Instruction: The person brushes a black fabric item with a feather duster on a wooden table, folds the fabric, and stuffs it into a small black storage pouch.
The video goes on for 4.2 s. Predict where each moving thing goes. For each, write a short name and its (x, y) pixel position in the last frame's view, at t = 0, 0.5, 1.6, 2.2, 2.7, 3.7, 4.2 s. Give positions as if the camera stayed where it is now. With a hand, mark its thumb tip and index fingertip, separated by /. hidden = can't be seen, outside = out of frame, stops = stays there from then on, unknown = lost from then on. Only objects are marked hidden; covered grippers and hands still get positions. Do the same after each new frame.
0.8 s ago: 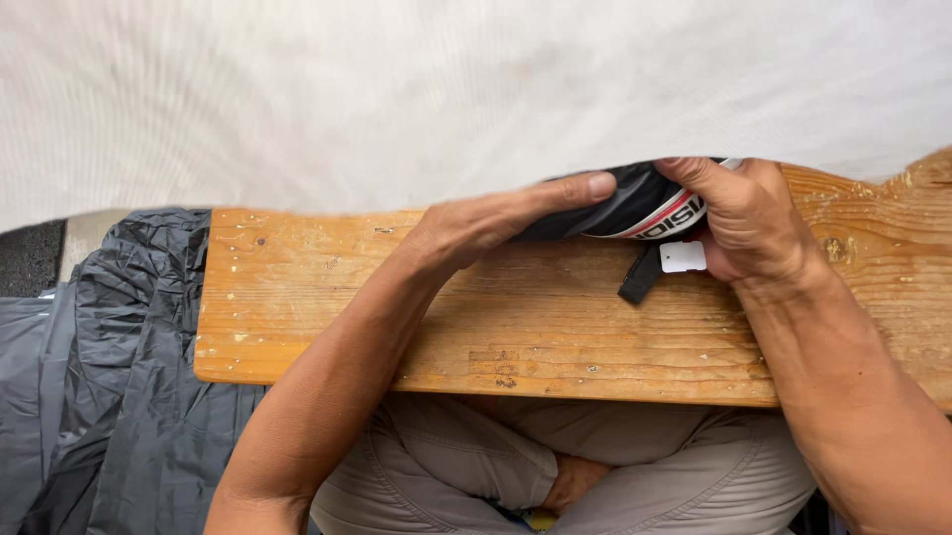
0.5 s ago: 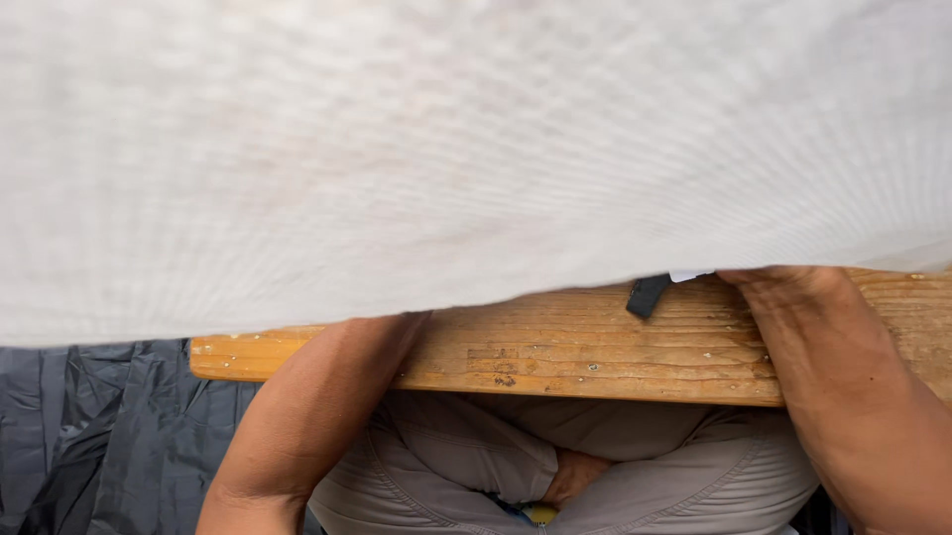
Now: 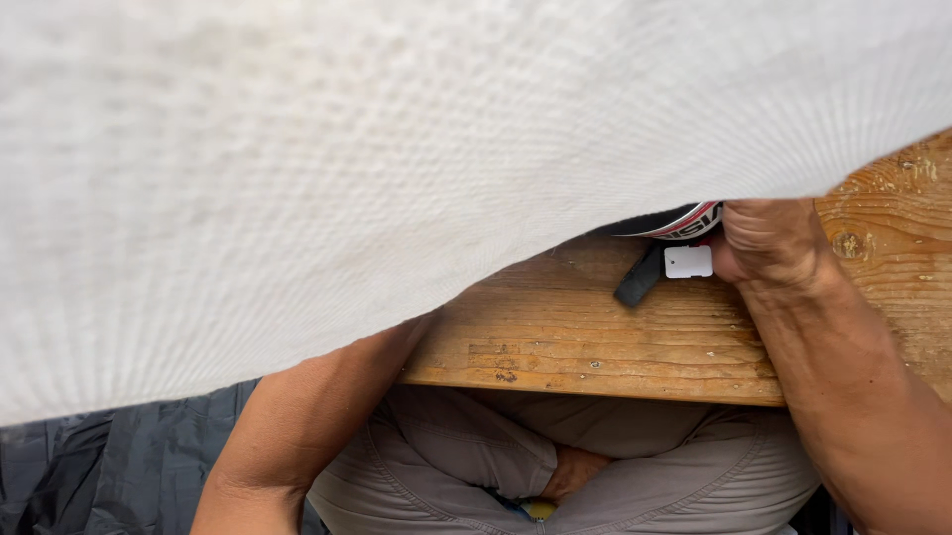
black storage pouch: (666, 221) (633, 294) (638, 219) (630, 143) (637, 120) (658, 145) (830, 513)
left hand: (360, 98)/(360, 105) (520, 225)/(552, 177) (598, 212)/(587, 163) (594, 201)/(585, 114) (598, 195)/(592, 105) (625, 233)/(612, 122) outside/(768, 408)
right hand: (688, 145)/(695, 123) (743, 174)/(710, 143) (734, 238)/(728, 157) (652, 200)/(646, 100) (661, 197)/(645, 100) (673, 240)/(710, 131) outside/(858, 532)

